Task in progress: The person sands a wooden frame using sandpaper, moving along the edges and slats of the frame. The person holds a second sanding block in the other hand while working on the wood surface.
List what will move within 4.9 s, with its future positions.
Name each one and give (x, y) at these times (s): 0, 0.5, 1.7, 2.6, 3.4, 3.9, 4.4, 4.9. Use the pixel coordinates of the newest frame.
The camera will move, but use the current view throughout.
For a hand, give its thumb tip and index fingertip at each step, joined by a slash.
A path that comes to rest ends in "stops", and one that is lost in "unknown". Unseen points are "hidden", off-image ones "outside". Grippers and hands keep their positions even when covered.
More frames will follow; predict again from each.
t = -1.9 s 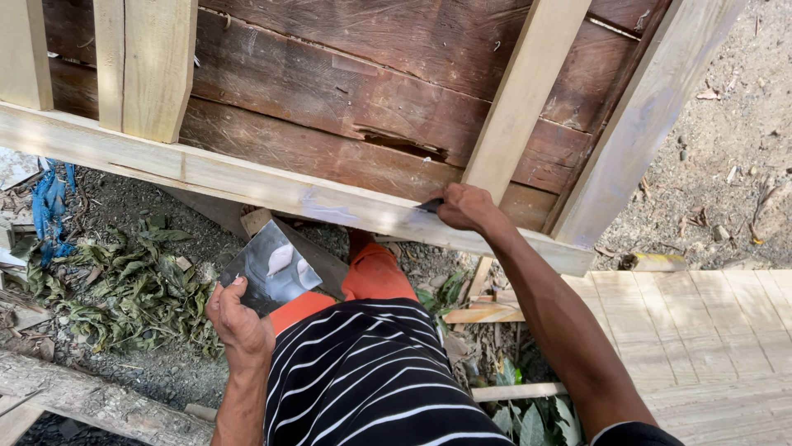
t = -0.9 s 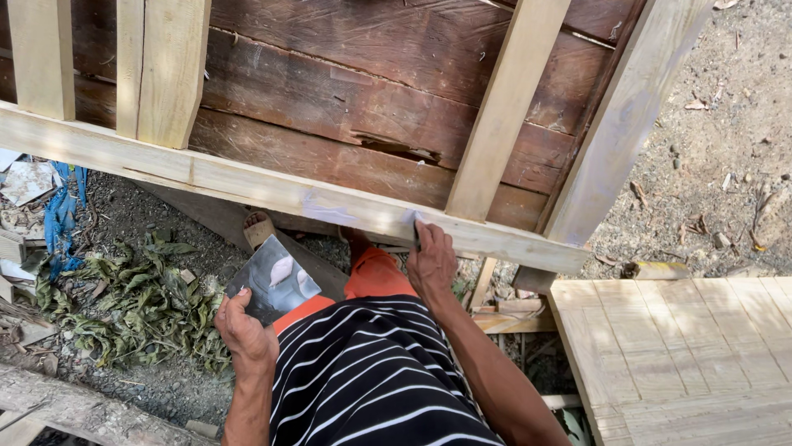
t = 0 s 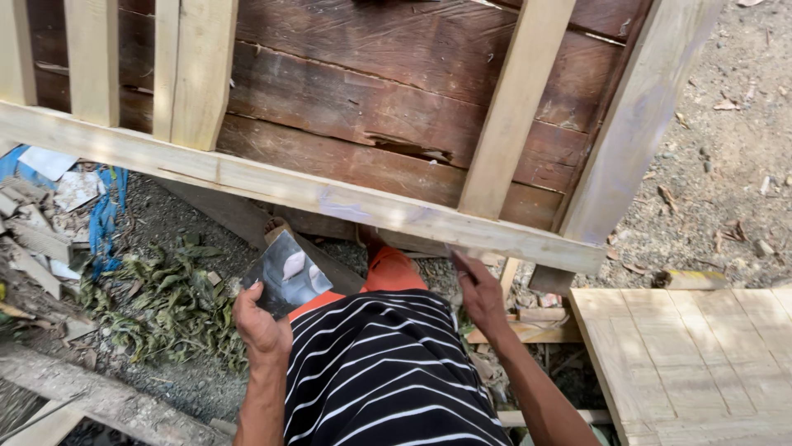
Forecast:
wide metal scraper blade with putty: (285, 274) (254, 274) outside outside outside outside (22, 190) (81, 201)
small metal putty scraper: (462, 265) (310, 290) (165, 206) (152, 185) (192, 199) (99, 186) (193, 196) (86, 221)
left hand: (256, 286)/(268, 273) (229, 297)/(236, 281) outside outside outside outside outside (62, 190)/(85, 191)
right hand: (463, 274)/(458, 254) (336, 316)/(298, 297) (163, 218)/(140, 191) (144, 199)/(132, 169) (183, 221)/(188, 189) (91, 202)/(87, 171) (188, 216)/(175, 187) (86, 239)/(67, 210)

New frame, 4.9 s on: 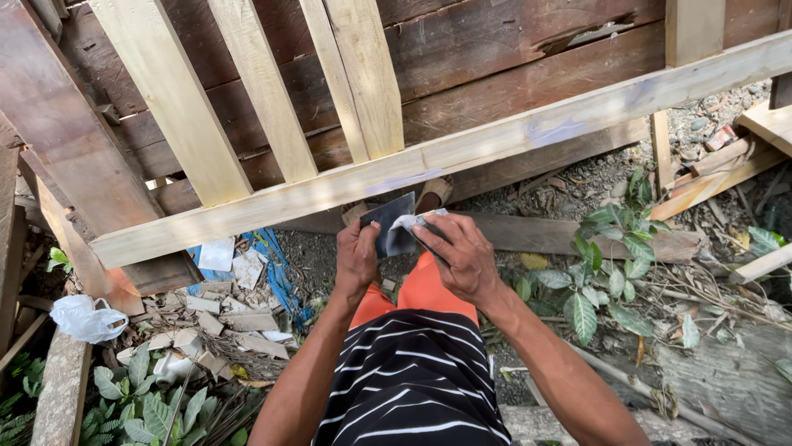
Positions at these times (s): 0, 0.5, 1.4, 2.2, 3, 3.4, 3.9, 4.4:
wide metal scraper blade with putty: (390, 227) (344, 196) (337, 233) (354, 237) (343, 249) (336, 252) (320, 265) (299, 279)
small metal putty scraper: (429, 230) (429, 216) (432, 194) (489, 173) (503, 170) (477, 183) (471, 169) (338, 223)
left hand: (374, 225)/(385, 218) (322, 203)/(331, 204) (311, 239)/(314, 235) (326, 240)/(332, 238) (317, 249)/(320, 256) (312, 255)/(318, 252) (295, 270)/(302, 267) (277, 285)/(283, 279)
right hand: (433, 248)/(416, 227) (437, 240)/(415, 223) (434, 215)/(415, 193) (491, 189)/(472, 170) (505, 188)/(486, 169) (480, 201)/(465, 181) (462, 194)/(472, 158) (346, 243)/(336, 216)

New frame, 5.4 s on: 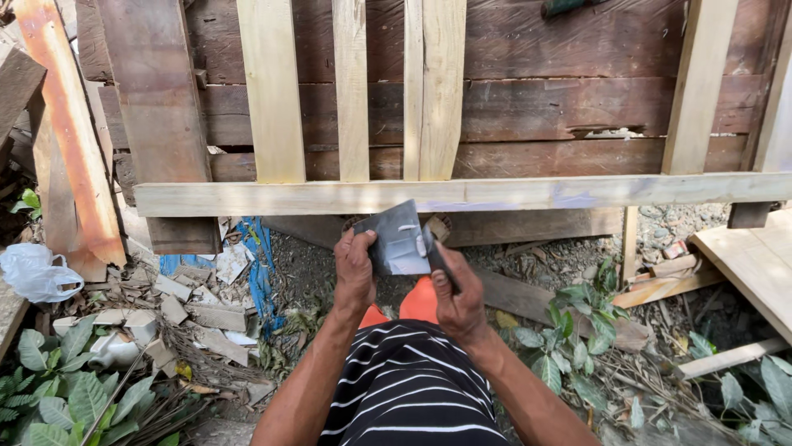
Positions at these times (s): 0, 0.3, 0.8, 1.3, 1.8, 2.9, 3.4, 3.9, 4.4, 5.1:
wide metal scraper blade with putty: (394, 239) (366, 226) (399, 203) (414, 174) (425, 198) (379, 239) (377, 246) (381, 252) (386, 261) (392, 264)
small metal putty scraper: (437, 258) (484, 252) (473, 194) (468, 164) (468, 175) (461, 168) (464, 164) (464, 165) (461, 166) (455, 165)
left hand: (366, 234)/(375, 233) (343, 221)/(354, 216) (372, 194)/(385, 190) (389, 173)/(398, 159) (403, 210)/(414, 215) (364, 253)/(377, 258) (362, 263)/(375, 270) (365, 268)/(380, 281) (371, 283)/(382, 284) (376, 283)/(378, 280)
right hand: (439, 275)/(436, 250) (488, 258)/(479, 246) (504, 217)/(462, 198) (505, 181)/(462, 180) (494, 186)/(469, 180) (485, 174)/(453, 182) (495, 173)/(460, 182) (492, 175)/(459, 184) (483, 183)/(456, 185) (475, 181)/(451, 184)

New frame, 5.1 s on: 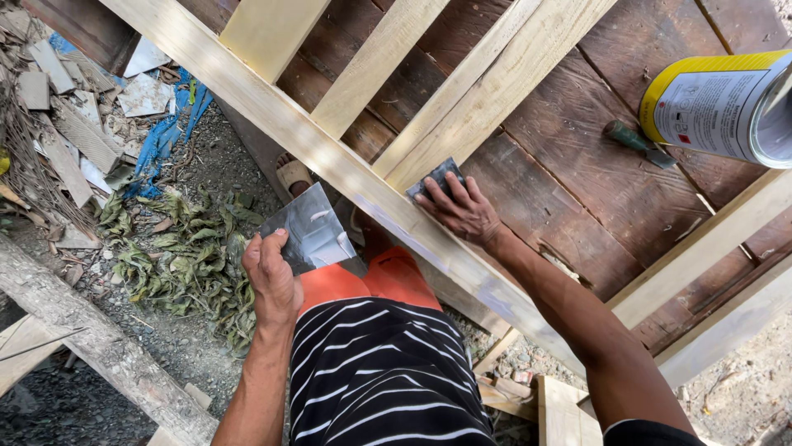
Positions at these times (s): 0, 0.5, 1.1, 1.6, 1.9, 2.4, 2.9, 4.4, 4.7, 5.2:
wide metal scraper blade with putty: (308, 230) (316, 230) (315, 232) (382, 241) (372, 221) (414, 217) (430, 220) (279, 233) stops
small metal putty scraper: (436, 185) (441, 186) (454, 206) (447, 267) (462, 273) (473, 258) (461, 259) (413, 205) (428, 210) (409, 206)
left hand: (277, 236)/(282, 234) (293, 239)/(293, 238) (290, 233)/(298, 233) (363, 234)/(369, 236) (360, 210)/(370, 204) (404, 203)/(407, 211) (424, 204)/(427, 210) (249, 229)/(252, 232) (247, 228)/(249, 232) (253, 234)/(256, 235)
right hand: (441, 212)/(419, 197) (443, 213)/(423, 192) (478, 223)/(454, 206) (442, 296)/(442, 265) (464, 281)/(464, 260) (472, 284)/(473, 256) (462, 287)/(455, 261) (421, 189)/(411, 195) (439, 197)/(431, 201) (417, 193)/(408, 202)

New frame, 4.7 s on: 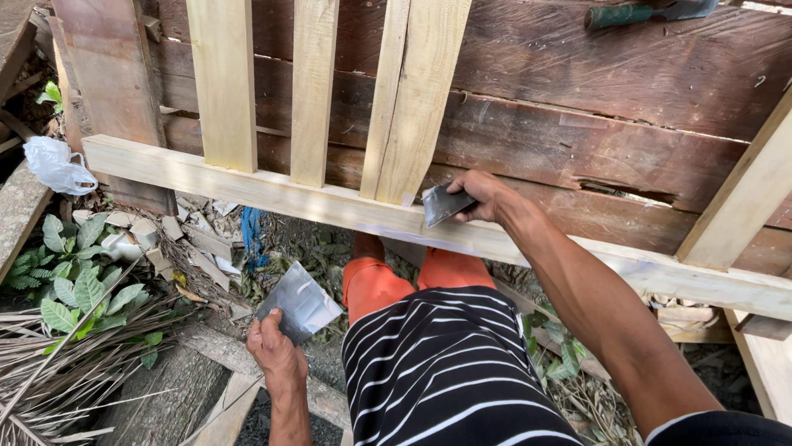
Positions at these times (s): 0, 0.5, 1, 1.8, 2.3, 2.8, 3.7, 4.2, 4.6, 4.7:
wide metal scraper blade with putty: (298, 305) (300, 308) (305, 311) (307, 306) (307, 296) (310, 298) (320, 276) (330, 288) (302, 305) (303, 301)
small metal putty scraper: (445, 203) (430, 204) (428, 200) (430, 202) (429, 200) (427, 208) (482, 193) (437, 217) (480, 200) (483, 223)
left hand: (271, 313)/(275, 315) (275, 317)/(278, 317) (279, 320)/(285, 318) (282, 313)/(285, 310) (279, 306)/(284, 303) (283, 308)/(288, 307) (293, 278)/(294, 276) (304, 292)/(307, 286) (275, 305)/(281, 299) (277, 302)/(282, 299)
right hand: (449, 184)/(444, 192) (431, 188)/(427, 200) (428, 179)/(419, 189) (436, 181)/(428, 194) (439, 183)/(431, 190) (434, 189)/(426, 202) (493, 186)/(490, 183) (450, 205)/(442, 207) (491, 202)/(489, 188) (488, 229)/(488, 204)

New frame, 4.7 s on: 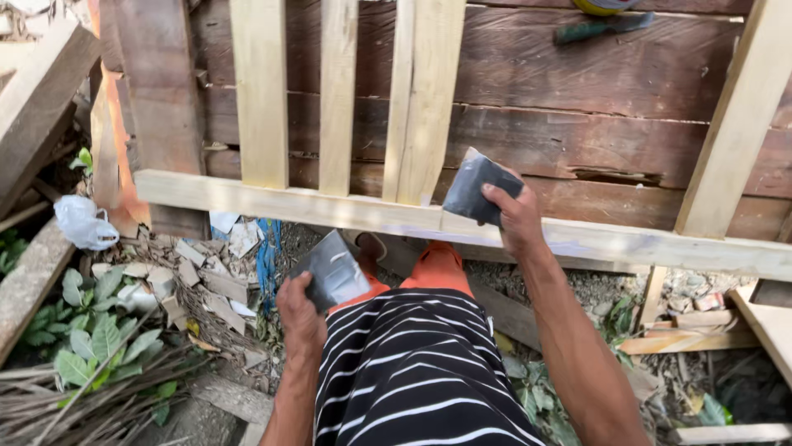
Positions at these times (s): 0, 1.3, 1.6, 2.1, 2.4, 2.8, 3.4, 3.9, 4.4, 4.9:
wide metal scraper blade with putty: (328, 273) (241, 325) (264, 331) (224, 271) (242, 229) (224, 133) (172, 6) (238, 72) (233, 64) (236, 62)
small metal putty scraper: (481, 188) (255, 383) (244, 372) (307, 269) (306, 215) (281, 124) (258, 67) outside outside outside
left hand: (305, 273)/(309, 271) (248, 346)/(226, 342) (244, 339)/(251, 339) (186, 277)/(213, 258) (202, 229)/(231, 204) (183, 121)/(216, 103) (142, 17)/(170, 15) (218, 66)/(232, 75) (220, 61)/(228, 79) (221, 60)/(231, 77)
right hand: (486, 190)/(484, 174) (289, 395)/(247, 399) (272, 392)/(234, 396) (354, 293)/(315, 282) (343, 245)/(295, 233) (321, 141)/(283, 131) (277, 86)/(246, 79) outside outside outside

